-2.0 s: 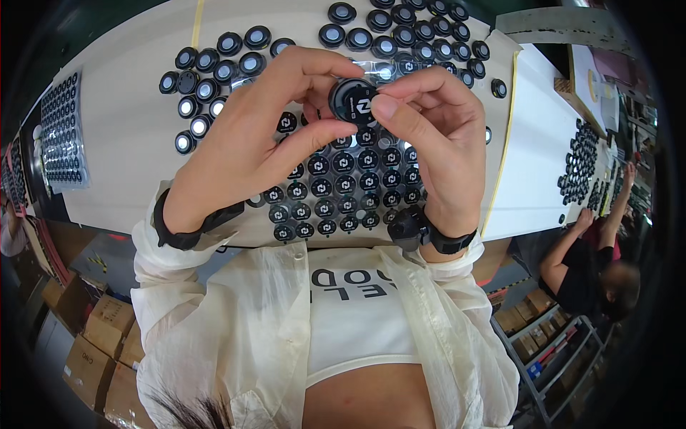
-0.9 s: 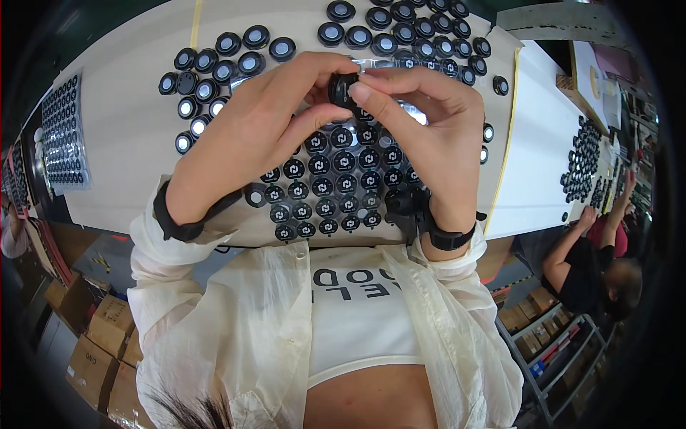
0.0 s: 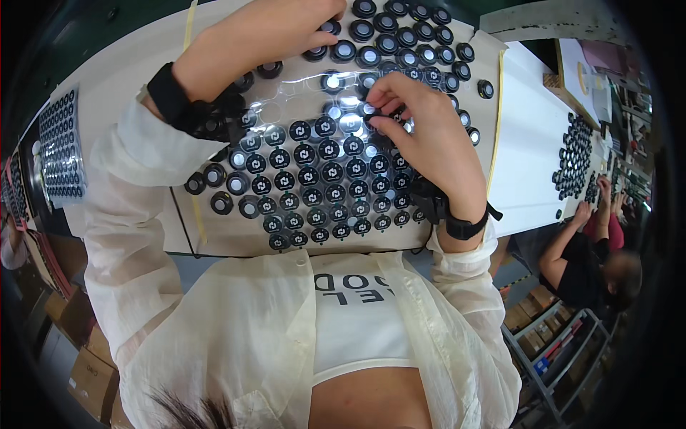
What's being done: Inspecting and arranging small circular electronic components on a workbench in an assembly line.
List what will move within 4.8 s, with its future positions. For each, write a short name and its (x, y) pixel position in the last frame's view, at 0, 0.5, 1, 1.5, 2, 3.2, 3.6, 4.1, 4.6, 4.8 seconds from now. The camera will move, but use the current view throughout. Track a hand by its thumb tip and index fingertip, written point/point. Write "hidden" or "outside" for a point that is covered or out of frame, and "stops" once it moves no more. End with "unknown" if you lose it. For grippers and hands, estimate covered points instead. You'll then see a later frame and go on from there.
black round puck housing: (329, 27) (329, 58) (330, 95) (330, 137) (336, 139) (338, 107) (329, 114) stops
round black logo sticker: hidden hidden hidden (451, 127) (488, 91) (366, 114) (363, 109) (343, 111) (341, 111) (337, 113)
round black logo sticker: hidden hidden hidden (414, 128) (351, 110) (321, 68) (323, 60) (334, 46) (339, 58) (338, 69)
left hand: (329, 38)/(324, 23) (313, 143)/(334, 117) (305, 143)/(322, 117) (317, 151)/(330, 119) (330, 166)/(342, 116) (307, 130)/(318, 82) (317, 137)/(326, 79) (321, 138)/(329, 78) (316, 133)/(331, 80) (315, 131)/(333, 84)
right hand: (382, 119)/(382, 98) (363, 115)/(357, 102) (384, 143)/(382, 134) (455, 138)/(466, 116) (483, 99)/(493, 97) (390, 121)/(382, 99) (382, 110)/(382, 92) (362, 113)/(365, 97) (361, 114)/(363, 96) (352, 115)/(360, 107)

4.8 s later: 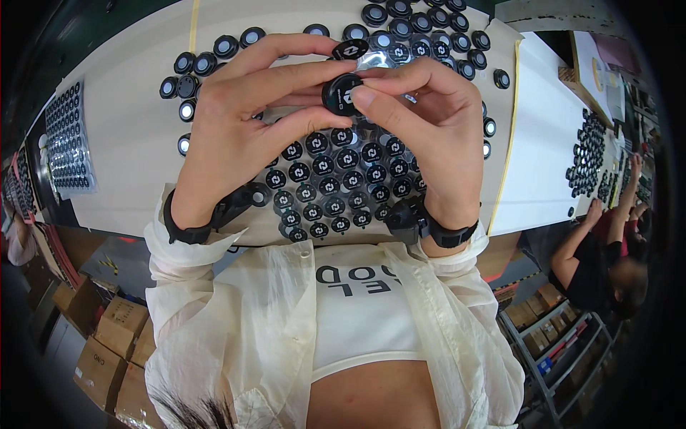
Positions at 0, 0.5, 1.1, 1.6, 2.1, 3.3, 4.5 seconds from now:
round black logo sticker: (349, 50) hidden hidden (380, 69) (408, 89) (357, 98) hidden
black round puck housing: outside outside outside (341, 98) (324, 83) (347, 97) hidden
left hand: (326, 115)/(344, 65) outside outside (325, 137)/(359, 77) (312, 124)/(334, 55) (326, 126)/(359, 67) outside
right hand: (365, 97)/(374, 89) (375, 62)/(370, 45) (411, 82)/(402, 69) (402, 75)/(408, 60) (401, 103)/(417, 81) (371, 94)/(373, 85) (408, 91)/(402, 59)

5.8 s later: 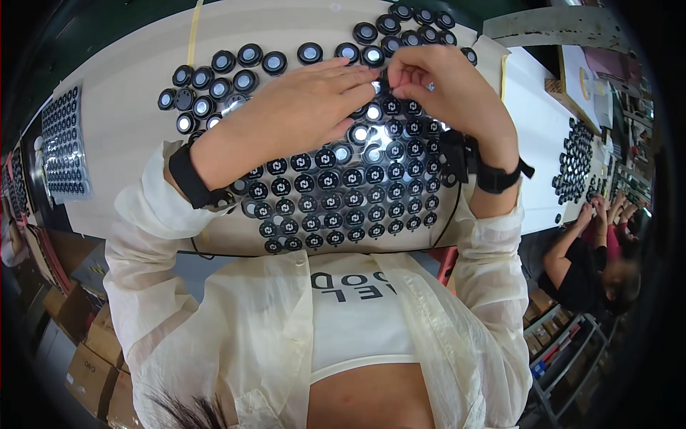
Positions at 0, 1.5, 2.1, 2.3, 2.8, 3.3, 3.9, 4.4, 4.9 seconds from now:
black round puck housing: hidden (349, 125) (333, 98) (351, 113) (348, 83) (343, 94) (350, 95) (349, 96) hidden
round black logo sticker: hidden (428, 137) (405, 129) (403, 111) (389, 94) (366, 95) (359, 96) (355, 96) hidden
round black logo sticker: hidden (389, 126) (384, 69) (378, 87) hidden hidden hidden hidden hidden
left hand: (349, 119)/(367, 91) (337, 149)/(363, 114) (294, 110)/(352, 83) (329, 106)/(362, 97) (340, 104)/(346, 64) (345, 122)/(343, 67) (346, 118)/(347, 67) (343, 116)/(348, 66) outside
right hand: (405, 89)/(404, 82) (430, 141)/(452, 126) (411, 152)/(429, 118) (407, 121)/(423, 96) (405, 99)/(399, 88) (378, 106)/(385, 85) (374, 106)/(380, 86) (366, 109)/(373, 93) (374, 102)/(384, 53)

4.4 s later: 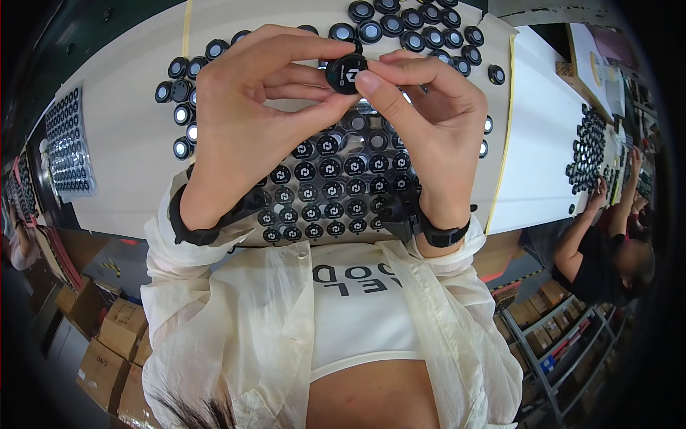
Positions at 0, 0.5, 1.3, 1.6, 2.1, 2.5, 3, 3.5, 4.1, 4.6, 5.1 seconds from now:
round black logo sticker: hidden hidden hidden outside (375, 86) (418, 77) (374, 101) (359, 99) (355, 94) (353, 86) hidden
black round puck housing: (307, 30) (307, 30) (307, 30) (322, 35) (334, 121) (314, 90) (339, 88) (342, 96) (343, 94) (344, 87) outside
left hand: (340, 96)/(343, 43) outside (315, 34)/(292, 15) (308, 38)/(291, 15) (321, 168)/(341, 99) (296, 130)/(319, 58) (325, 121)/(335, 57) (329, 125)/(345, 65) (329, 121)/(345, 62) (335, 113)/(348, 61) (300, 10)/outside
right hand: (365, 87)/(371, 71) (372, 79)/(381, 29) (393, 105)/(394, 66) (399, 105)/(403, 60) (388, 89)/(395, 78) (433, 96)/(447, 74) (390, 112)/(397, 88) (379, 108)/(380, 91) (374, 102)/(377, 88) (371, 92)/(372, 81) (382, 79)/(378, 60)

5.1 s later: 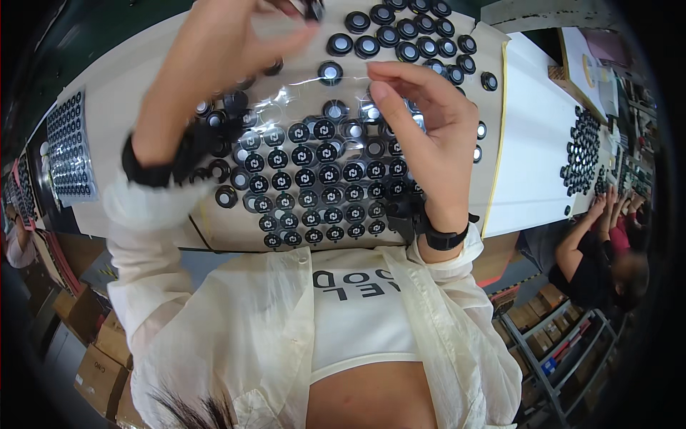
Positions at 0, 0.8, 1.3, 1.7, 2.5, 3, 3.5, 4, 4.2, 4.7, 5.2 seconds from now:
black round puck housing: (358, 21) (345, 16) hidden hidden (379, 144) (321, 148) (344, 116) (369, 94) (370, 85) (372, 89) (369, 92)
round black logo sticker: hidden (419, 83) (405, 89) (462, 122) (387, 117) (388, 93) (385, 121) (393, 96) (384, 96) (381, 92) (375, 93)
clear plastic sheet of logo stickers: (328, 157) (328, 157) (342, 162) (331, 157) stops
left hand: (304, 23)/outside (351, 30)/(333, 12) (370, 127)/(386, 101) (369, 122)/(385, 104) (350, 129)/(370, 100) (321, 174)/(329, 135) (338, 145)/(365, 96) (358, 119)/(370, 72) (361, 118)/(365, 63) (353, 115)/(360, 63) (348, 115)/(358, 69)
right hand: (379, 91)/(376, 72) (426, 86)/(428, 64) (421, 92)/(419, 82) (482, 131)/(486, 118) (401, 123)/(406, 97) (400, 100)/(405, 85) (397, 124)/(403, 106) (406, 102)/(410, 86) (397, 102)/(405, 84) (395, 99)/(400, 83) (388, 102)/(394, 89)

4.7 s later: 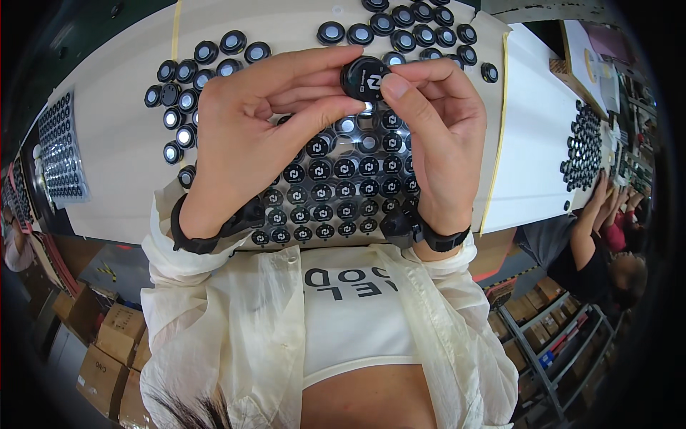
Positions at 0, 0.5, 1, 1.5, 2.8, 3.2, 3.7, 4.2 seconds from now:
black round puck housing: (362, 78) (359, 82) outside hidden hidden hidden hidden hidden
black round puck housing: (331, 32) (331, 32) (331, 32) (331, 32) hidden (409, 98) (395, 109) (396, 104)
round black logo sticker: hidden hidden hidden hidden (512, 128) (444, 124) (400, 111) (396, 104)
clear plastic sheet of logo stickers: (320, 152) (320, 152) (320, 152) (320, 152) (341, 156) (346, 149) stops
left hand: (342, 107)/(349, 51) (336, 107)/(347, 57) (286, 2)/outside (315, 5)/outside (398, 106)/(412, 83) (377, 118)/(396, 62) (360, 130)/(381, 77) (365, 124)/(380, 71)
right hand: (388, 89)/(394, 72) (380, 92)/(387, 78) (361, 108)/(365, 47) (487, 137)/(493, 106) (521, 131)/(525, 123) (449, 134)/(459, 106) (418, 118)/(422, 100) (410, 113)/(417, 98)

